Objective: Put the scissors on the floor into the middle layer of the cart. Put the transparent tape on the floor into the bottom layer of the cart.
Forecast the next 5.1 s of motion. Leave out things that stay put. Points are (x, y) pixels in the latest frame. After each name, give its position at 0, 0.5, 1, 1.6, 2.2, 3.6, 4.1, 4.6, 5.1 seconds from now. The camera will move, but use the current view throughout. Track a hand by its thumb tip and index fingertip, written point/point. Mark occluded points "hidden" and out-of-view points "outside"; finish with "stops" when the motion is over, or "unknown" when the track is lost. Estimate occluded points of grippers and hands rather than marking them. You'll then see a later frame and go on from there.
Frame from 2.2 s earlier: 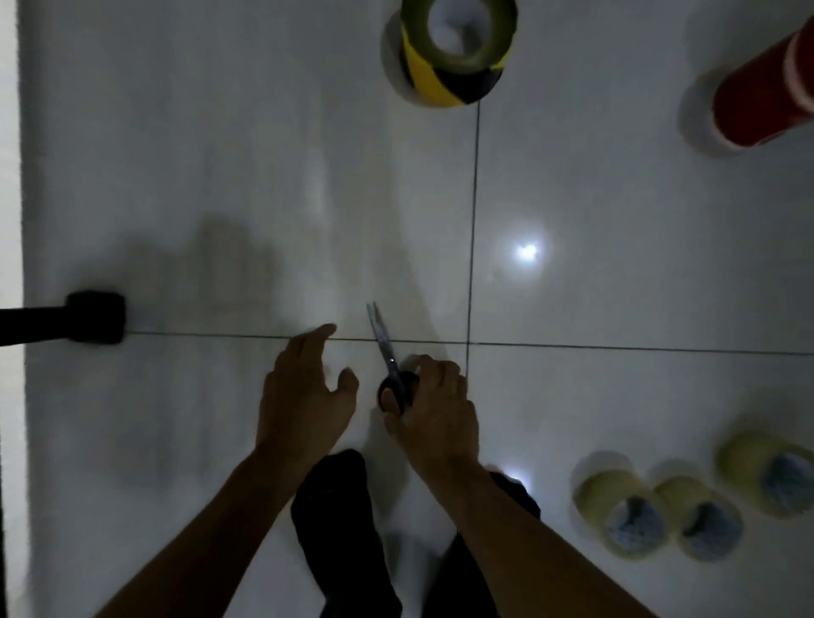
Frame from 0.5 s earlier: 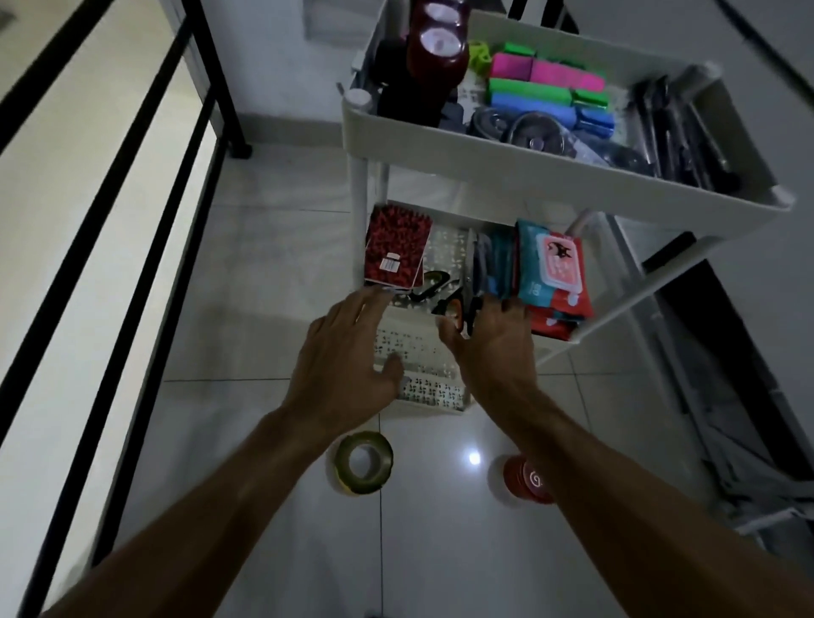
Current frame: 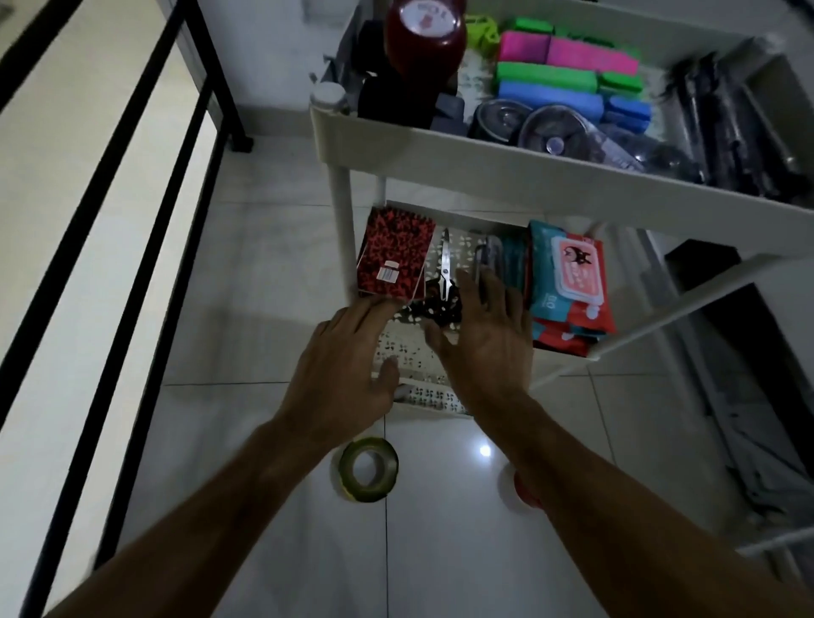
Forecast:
transparent tape roll: outside outside outside outside outside (400, 426) (409, 338) (408, 329) (401, 315)
transparent tape roll: outside outside outside outside outside (465, 464) (471, 365) stops
transparent tape roll: outside outside outside outside outside (457, 393) (450, 313) (446, 322) (449, 323)
left hand: (395, 363)/(398, 304) (396, 572)/(415, 497) outside outside outside (383, 425)/(374, 418) (390, 337)/(386, 322) (422, 342)/(417, 328) (401, 340)/(411, 320)
right hand: (426, 318)/(465, 270) (479, 549)/(538, 471) outside outside outside (469, 446)/(461, 417) (462, 344)/(449, 330) (456, 342)/(445, 328) (447, 360)/(447, 337)

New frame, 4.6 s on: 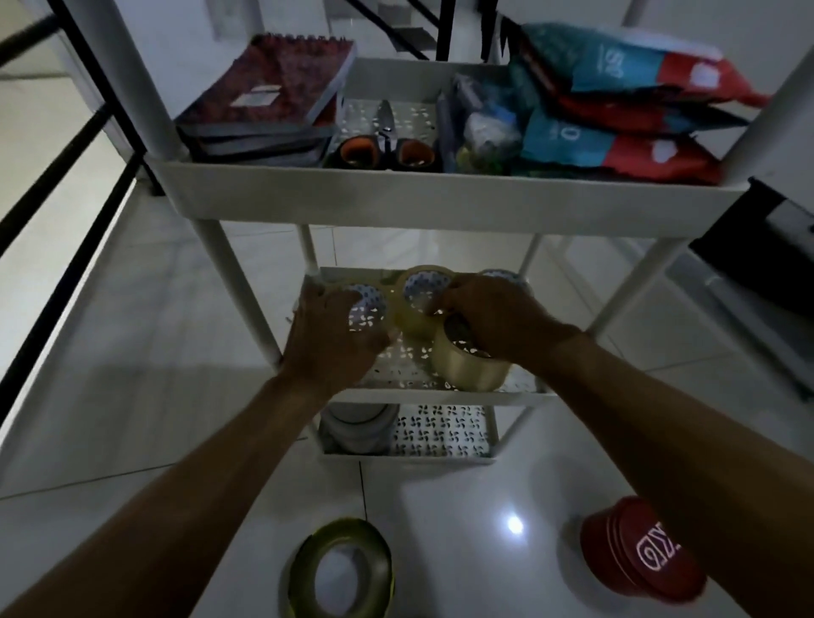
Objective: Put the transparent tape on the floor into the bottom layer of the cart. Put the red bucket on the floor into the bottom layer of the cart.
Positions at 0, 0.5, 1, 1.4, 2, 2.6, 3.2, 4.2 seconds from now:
transparent tape roll: (365, 312) (353, 299) stops
small red bucket with lid: (642, 550) (642, 550) (642, 550) (642, 550) (635, 542) (604, 536) (447, 483) (416, 420)
left hand: (388, 323)/(378, 306) (357, 332)/(367, 300) (362, 406)/(378, 370) (303, 532)/(318, 506) (570, 542)/(580, 511) (505, 545)/(504, 499) (335, 404)/(265, 368) (311, 365)/(292, 341)
right hand: (444, 318)/(423, 302) (434, 347)/(427, 312) (424, 389)/(422, 344) (420, 547)/(414, 498) (619, 596)/(649, 498) (580, 582)/(623, 502) (429, 545)/(451, 445) (402, 451)/(427, 378)

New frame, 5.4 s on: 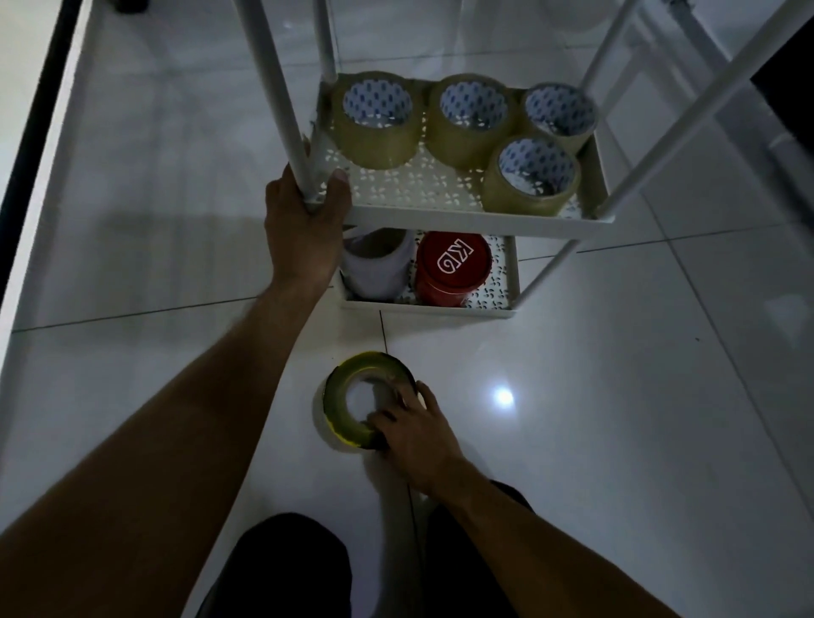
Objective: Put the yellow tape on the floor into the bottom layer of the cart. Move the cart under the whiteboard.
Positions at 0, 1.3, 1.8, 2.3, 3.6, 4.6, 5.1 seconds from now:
yellow and black tape roll: (370, 400) (505, 311) (493, 281) (494, 273) (515, 275) stops
white tiered cart: (452, 153) (452, 153) (452, 153) (452, 153) (452, 153) outside outside
left hand: (338, 173)/(316, 159) (337, 173)/(315, 151) (336, 176)/(306, 148) (335, 175)/(305, 144) unknown
right hand: (381, 446)/(369, 419) (487, 302)/(528, 264) (474, 273)/(505, 249) (499, 252)/(507, 242) unknown

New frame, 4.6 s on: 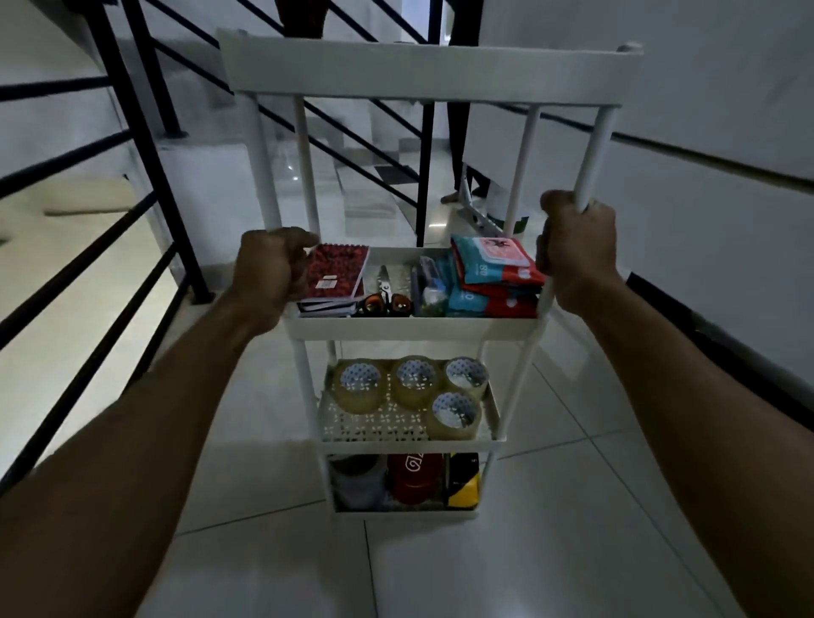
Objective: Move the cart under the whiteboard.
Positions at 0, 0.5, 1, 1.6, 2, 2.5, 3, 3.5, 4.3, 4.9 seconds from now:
white tiered cart: (413, 326) (414, 327) (415, 327) (416, 326) (415, 325) (420, 319) (422, 314) (416, 315) (408, 380) (410, 388)
left hand: (310, 239)/(286, 254) (307, 253)/(278, 265) (311, 252)/(292, 257) (330, 354)/(328, 353) (330, 363)/(313, 361) (337, 399)/(317, 405) (336, 421)/(319, 423) (338, 414)/(323, 418) (349, 471)/(349, 431) (342, 479)/(349, 448)
right hand: (547, 193)/(552, 213) (533, 242)/(527, 258) (529, 244)/(533, 255) (480, 342)/(500, 319) (489, 354)/(496, 341) (487, 393)/(510, 390) (480, 413)/(498, 413) (476, 411)/(495, 412) (473, 471)/(469, 453) (473, 485)/(482, 478)

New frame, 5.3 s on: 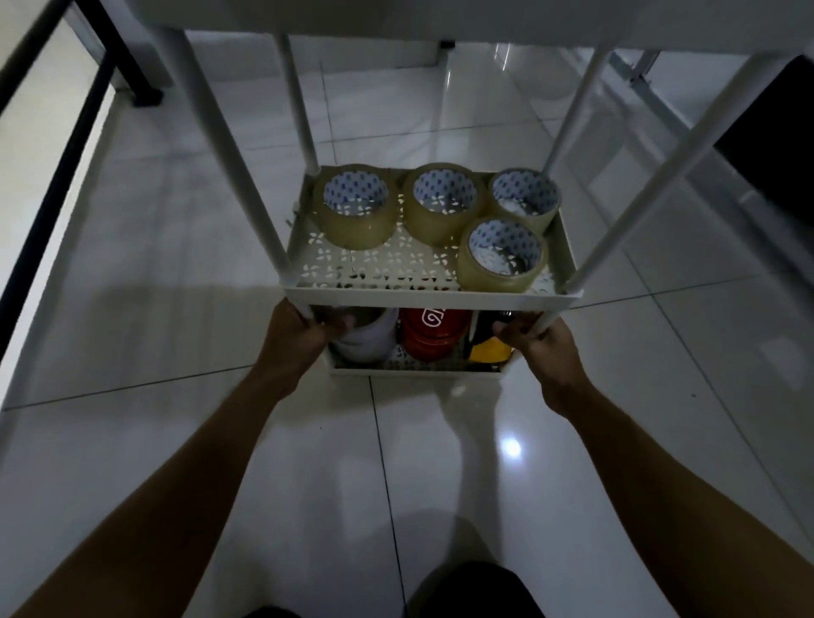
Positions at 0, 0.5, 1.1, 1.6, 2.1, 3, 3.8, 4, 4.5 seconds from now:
yellow and black tape roll: (492, 339) (492, 339) (492, 339) (492, 339) (492, 339) hidden hidden hidden (787, 260)
white tiered cart: (432, 198) (452, 63) (452, 63) (452, 63) (452, 63) (459, 69) (478, 107) (515, 108) (770, 100)
left hand: (351, 326)/(344, 292) (306, 226)/(289, 212) unknown
right hand: (495, 326)/(506, 309) (557, 239)/(587, 216) unknown

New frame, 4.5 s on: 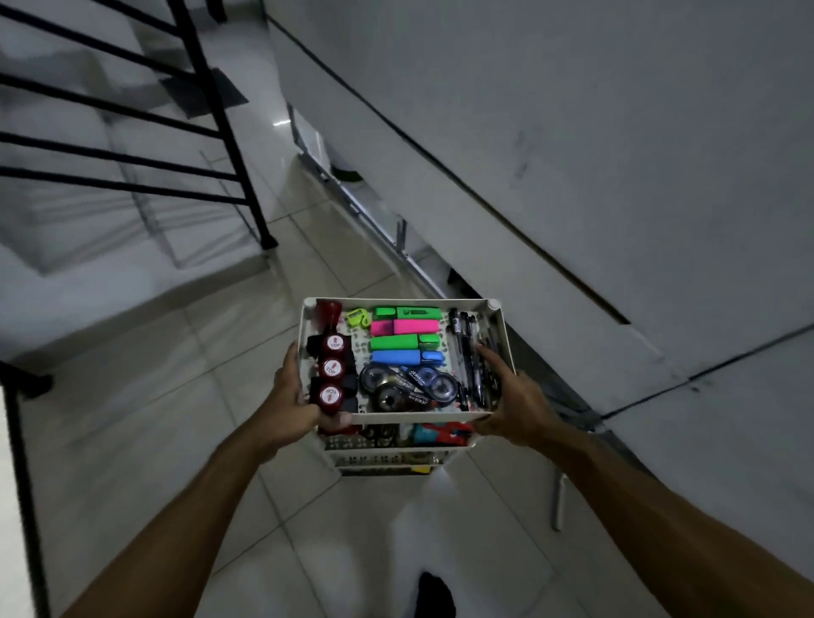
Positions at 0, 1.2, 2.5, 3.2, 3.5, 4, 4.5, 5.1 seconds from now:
yellow and black tape roll: (422, 469) hidden hidden (528, 447) stops
white tiered cart: (401, 408) (548, 384) (562, 374) (565, 375) (569, 373) (574, 367) stops
left hand: (351, 420)/(312, 338) (570, 289)/(606, 251) (558, 298)/(568, 281) (538, 314)/(536, 305) (538, 316)/(530, 306) (529, 325)/(520, 318) (524, 329)/(515, 326) (512, 359)/(507, 351)
right hand: (467, 426)/(475, 341) (622, 394)/(695, 362) (664, 384)/(668, 384) (635, 403)/(637, 399) (635, 400)/(639, 406) (624, 404)/(619, 411) (617, 407)/(627, 402) (562, 414)/(600, 426)

